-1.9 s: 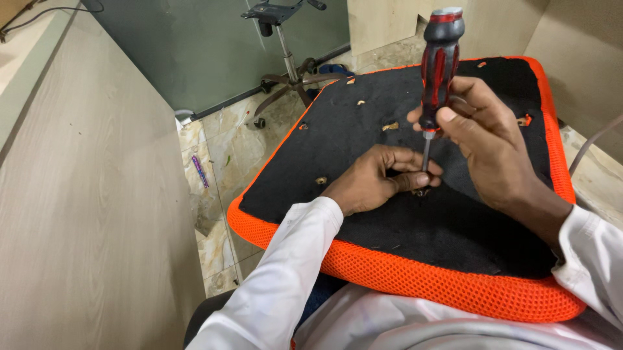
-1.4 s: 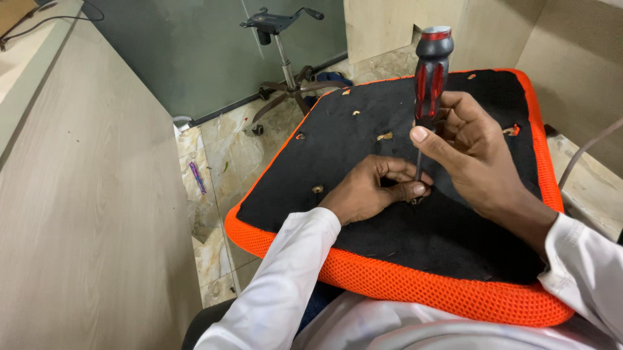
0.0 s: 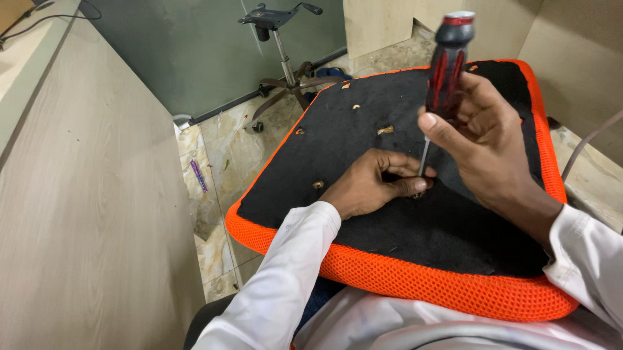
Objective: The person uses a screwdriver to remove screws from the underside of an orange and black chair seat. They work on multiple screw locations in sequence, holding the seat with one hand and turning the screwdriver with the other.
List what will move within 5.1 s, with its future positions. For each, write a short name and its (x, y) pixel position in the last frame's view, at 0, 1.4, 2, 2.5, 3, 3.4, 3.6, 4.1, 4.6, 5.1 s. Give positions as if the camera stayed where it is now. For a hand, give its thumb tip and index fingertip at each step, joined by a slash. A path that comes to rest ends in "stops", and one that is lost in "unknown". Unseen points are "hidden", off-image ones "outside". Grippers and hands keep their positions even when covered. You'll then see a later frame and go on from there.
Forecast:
red and black screwdriver: (442, 89) (452, 94) (434, 91) (453, 98) (447, 92) (448, 92) (454, 91) (446, 90) (447, 90) (452, 90)
right hand: (425, 122)/(436, 83) (439, 121)/(443, 91) (441, 118)/(442, 82) (416, 137)/(428, 87) (424, 126)/(433, 97) (428, 120)/(435, 99) (436, 118)/(446, 84) (426, 122)/(437, 88) (423, 125)/(435, 90) (427, 120)/(435, 87)

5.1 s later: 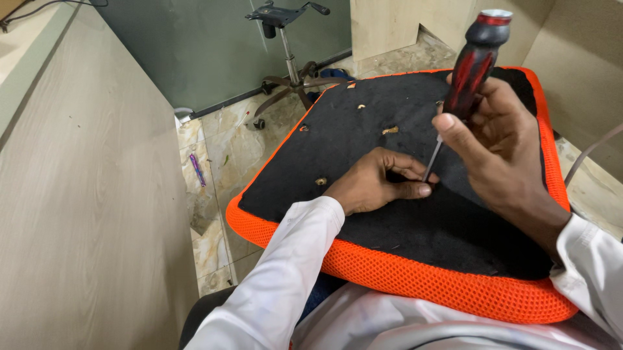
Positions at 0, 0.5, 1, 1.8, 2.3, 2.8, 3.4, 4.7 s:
red and black screwdriver: (465, 89) (445, 88) (447, 86) (444, 86) (449, 87) stops
right hand: (439, 118)/(448, 86) (447, 121)/(443, 79) (447, 117)/(445, 80) (449, 124)/(450, 82) (446, 122)/(442, 90) (435, 128)/(439, 93) (438, 122)/(439, 83) (430, 131)/(433, 91)

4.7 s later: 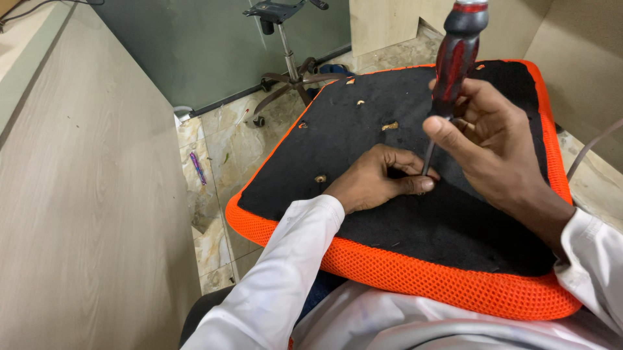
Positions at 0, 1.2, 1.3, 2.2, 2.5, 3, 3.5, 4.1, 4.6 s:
red and black screwdriver: (451, 78) (456, 76) (458, 76) (465, 77) (459, 75) (450, 75) (464, 75) (465, 76) (458, 77)
left hand: (430, 187)/(433, 181) (433, 190)/(436, 177) (433, 191)/(437, 177) (433, 199)/(429, 181) (430, 193)/(435, 177) (435, 193)/(431, 180) (431, 196)/(431, 179) stops
right hand: (430, 125)/(433, 85) (451, 109)/(450, 76) (438, 117)/(448, 79) (438, 114)/(452, 71) (456, 112)/(459, 73) (455, 109)/(450, 71) (461, 104)/(455, 65) (455, 109)/(454, 71) (441, 120)/(447, 65)

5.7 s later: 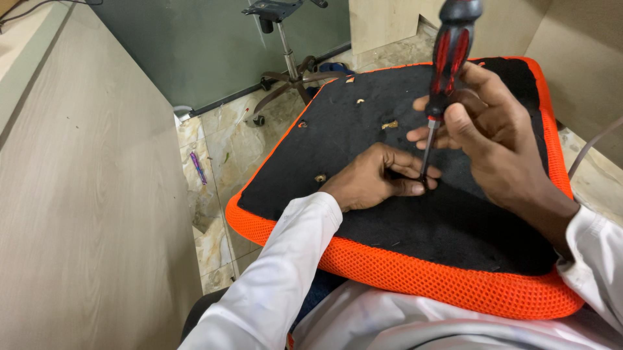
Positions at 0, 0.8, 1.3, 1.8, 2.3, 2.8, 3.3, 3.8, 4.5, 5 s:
red and black screwdriver: (445, 76) (458, 74) (462, 73) (458, 73) (456, 69) (462, 74) (454, 74) (449, 76) (453, 72) (465, 70)
left hand: (424, 193)/(436, 177) (429, 196)/(431, 179) (431, 198)/(419, 180) (430, 195)/(412, 183) (428, 193)/(428, 180) (430, 186)/(435, 182) (428, 188)/(418, 182) (431, 181)/(421, 181) (429, 181)/(432, 169) (428, 187)/(419, 176)
right hand: (452, 110)/(444, 70) (441, 116)/(445, 76) (443, 112)/(447, 65) (441, 120)/(449, 74) (455, 106)/(456, 76) (437, 120)/(447, 93) (437, 121)/(430, 84) (425, 132)/(423, 96) (436, 121)/(440, 79) (430, 127)/(429, 87)

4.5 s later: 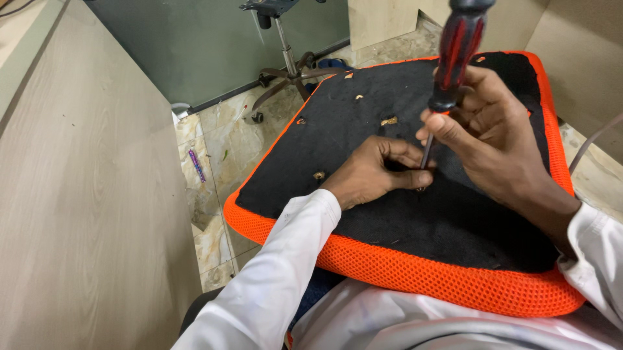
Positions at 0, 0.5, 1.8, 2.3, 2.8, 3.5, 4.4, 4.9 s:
red and black screwdriver: (452, 70) (464, 69) (456, 68) (448, 65) (454, 65) (467, 64) (464, 64) (451, 68)
left hand: (428, 180)/(431, 168) (427, 186)/(418, 175) (428, 179)/(439, 169) (428, 178)/(429, 173) (430, 185)/(423, 172) (426, 188)/(425, 171) (426, 185)/(431, 172) (425, 174)/(436, 170)
right hand: (435, 120)/(439, 78) (429, 125)/(428, 85) (431, 125)/(434, 71) (434, 122)/(449, 62) (431, 125)/(447, 63) (442, 119)/(458, 61) (440, 120)/(456, 58) (431, 126)/(449, 60)

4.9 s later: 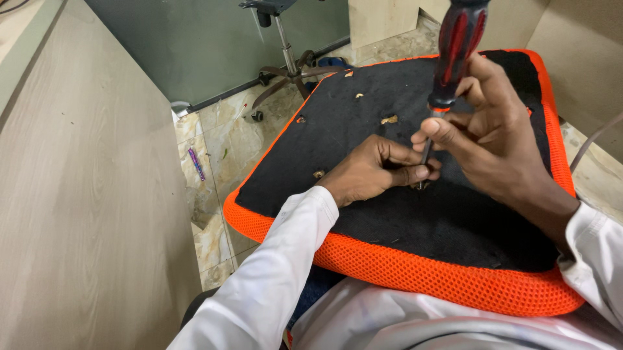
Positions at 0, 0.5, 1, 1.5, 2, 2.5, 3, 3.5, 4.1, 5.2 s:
red and black screwdriver: (452, 65) (451, 70) (458, 64) (445, 60) (450, 60) (449, 64) (466, 68) (462, 62) (446, 58) (456, 65)
dark metal screw: (421, 183) (420, 185) (420, 182) (420, 182) (420, 176) (420, 169) (421, 184) stops
left hand: (425, 173)/(436, 169) (424, 175)/(426, 167) (427, 173)/(426, 168) (424, 169)/(432, 165) (427, 176)/(431, 162) (431, 182)/(425, 170) (427, 175)/(420, 168) (423, 167)/(428, 161) (426, 169)/(437, 163) (431, 175)/(420, 165)
right hand: (431, 124)/(450, 57) (419, 137)/(415, 89) (427, 128)/(425, 86) (435, 126)/(431, 80) (437, 120)/(430, 72) (431, 126)/(426, 77) (426, 134)/(424, 86) (435, 123)/(426, 89) (437, 119)/(428, 80) (431, 128)/(436, 77)

